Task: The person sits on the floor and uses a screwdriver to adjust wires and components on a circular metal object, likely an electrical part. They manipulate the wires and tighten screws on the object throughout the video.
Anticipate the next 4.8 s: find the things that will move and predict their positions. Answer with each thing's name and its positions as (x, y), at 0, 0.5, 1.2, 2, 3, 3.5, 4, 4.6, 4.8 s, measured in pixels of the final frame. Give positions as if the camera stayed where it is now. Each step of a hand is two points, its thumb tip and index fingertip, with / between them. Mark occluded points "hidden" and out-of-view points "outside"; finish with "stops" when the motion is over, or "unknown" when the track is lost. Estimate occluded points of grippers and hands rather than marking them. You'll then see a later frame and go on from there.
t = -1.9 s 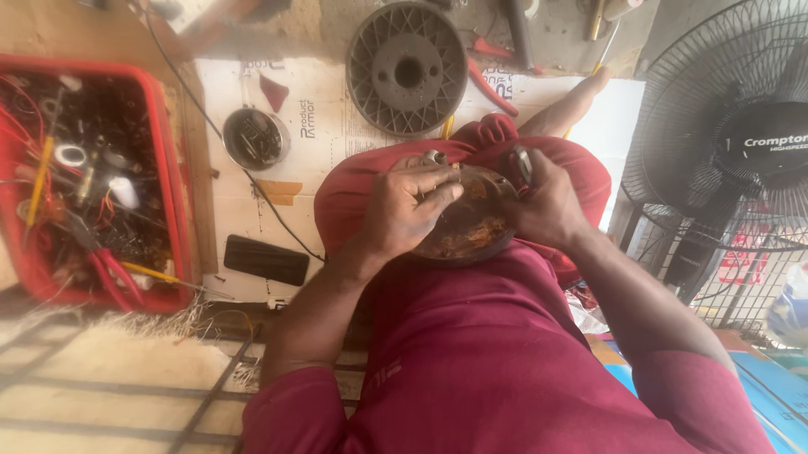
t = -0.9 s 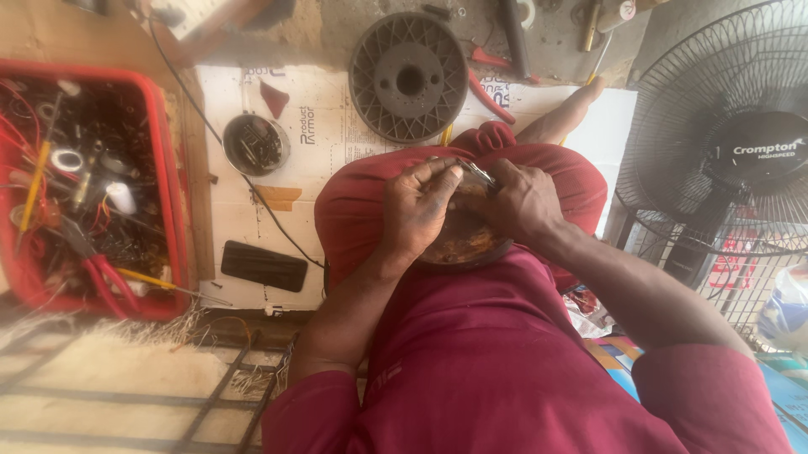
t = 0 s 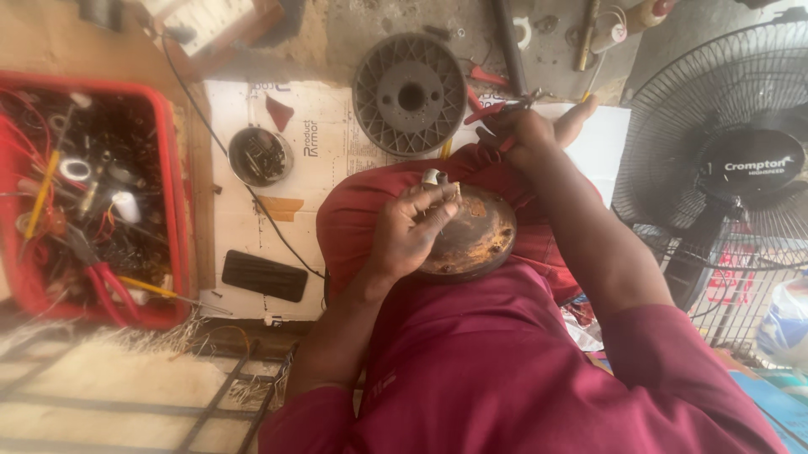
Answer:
yellow-handled screwdriver: (447, 148) (447, 148) (447, 148) hidden (763, 205) (547, 171) (504, 185) (495, 195) (487, 196)
left hand: (451, 203)/(456, 192) (459, 197)/(461, 186) (468, 196)/(470, 186) (447, 202)/(447, 200) (437, 193)/(435, 170) (445, 199)/(443, 198) (460, 210)/(459, 208) (464, 206)/(466, 197) (467, 207)/(472, 195)
right hand: (503, 120)/(500, 110) (502, 166)/(496, 154) (481, 188)/(475, 187) (439, 155)/(445, 155) (725, 227)/(719, 214) (543, 204)/(539, 175) (493, 202)/(493, 186) (478, 207)/(485, 190) (476, 205)/(487, 188)

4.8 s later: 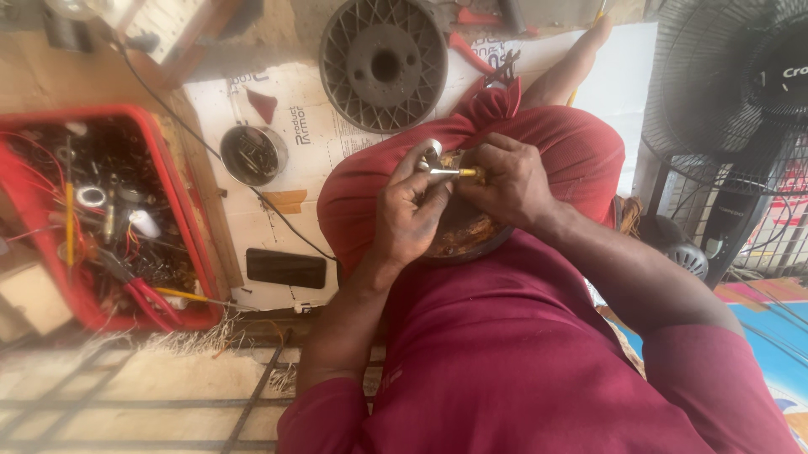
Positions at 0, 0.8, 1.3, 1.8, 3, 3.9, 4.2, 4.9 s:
yellow-handled screwdriver: (465, 173) (490, 140) (478, 143) (474, 149) (495, 157) (489, 188) (489, 184) (484, 191)
left hand: (450, 186)/(454, 172) (444, 180)/(450, 169) (445, 180)/(450, 168) (445, 180)/(450, 170) (432, 177)/(438, 173) (429, 193)/(432, 196) stops
right hand: (461, 181)/(470, 161) (471, 167)/(462, 169) (462, 174)/(459, 176) (461, 172)/(457, 174) (515, 178)/(509, 148) (511, 199)/(506, 179) (511, 195)/(505, 178) (499, 193)/(502, 186)

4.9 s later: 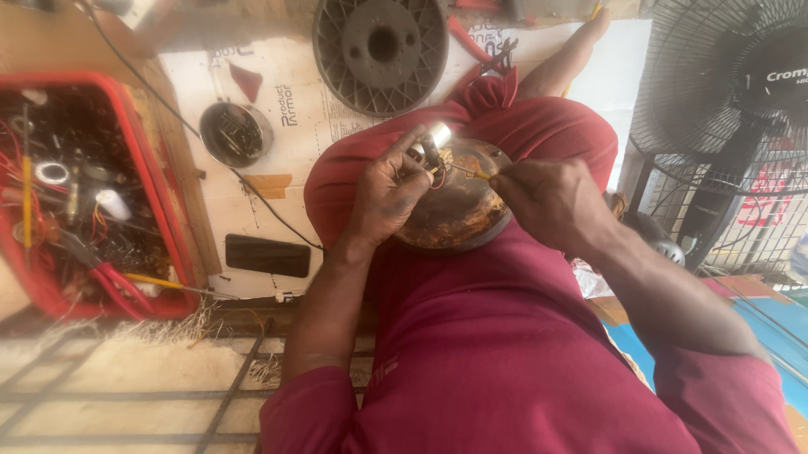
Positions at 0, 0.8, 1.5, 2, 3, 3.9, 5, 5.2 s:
left hand: (424, 176)/(425, 179) (426, 174)/(424, 182) (434, 175)/(426, 179) (438, 175)/(429, 177) (440, 171)/(434, 176) (442, 170)/(438, 173) (438, 164)/(431, 125) (440, 164)/(431, 123)
right hand: (496, 180)/(499, 174) (488, 172)/(499, 174) (493, 169)/(507, 177) (490, 176)/(501, 167) (492, 179)/(491, 159) (496, 176)/(499, 162) (494, 179)/(492, 169) (495, 169)/(500, 163)

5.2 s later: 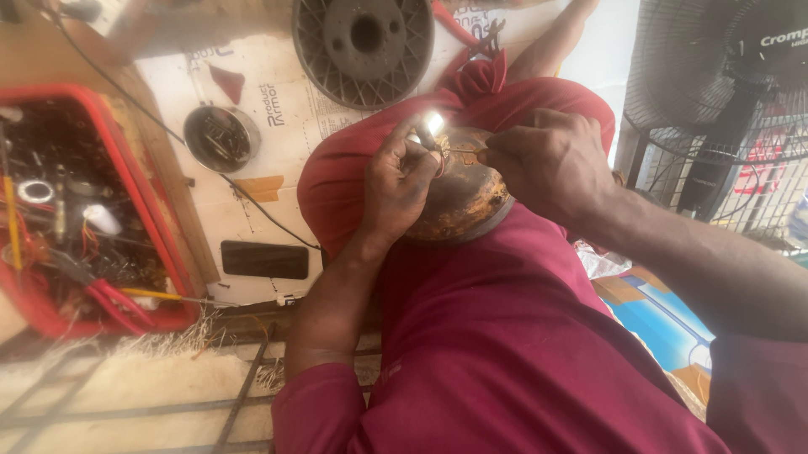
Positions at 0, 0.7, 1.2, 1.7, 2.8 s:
left hand: (433, 155)/(420, 115) (431, 155)/(426, 122) (431, 156)/(421, 120) (432, 156)/(431, 141) (433, 160)/(431, 163)
right hand: (490, 155)/(494, 149) (490, 164)/(485, 151) (487, 160)/(487, 150) (496, 177)/(496, 158) (497, 171)/(494, 150)

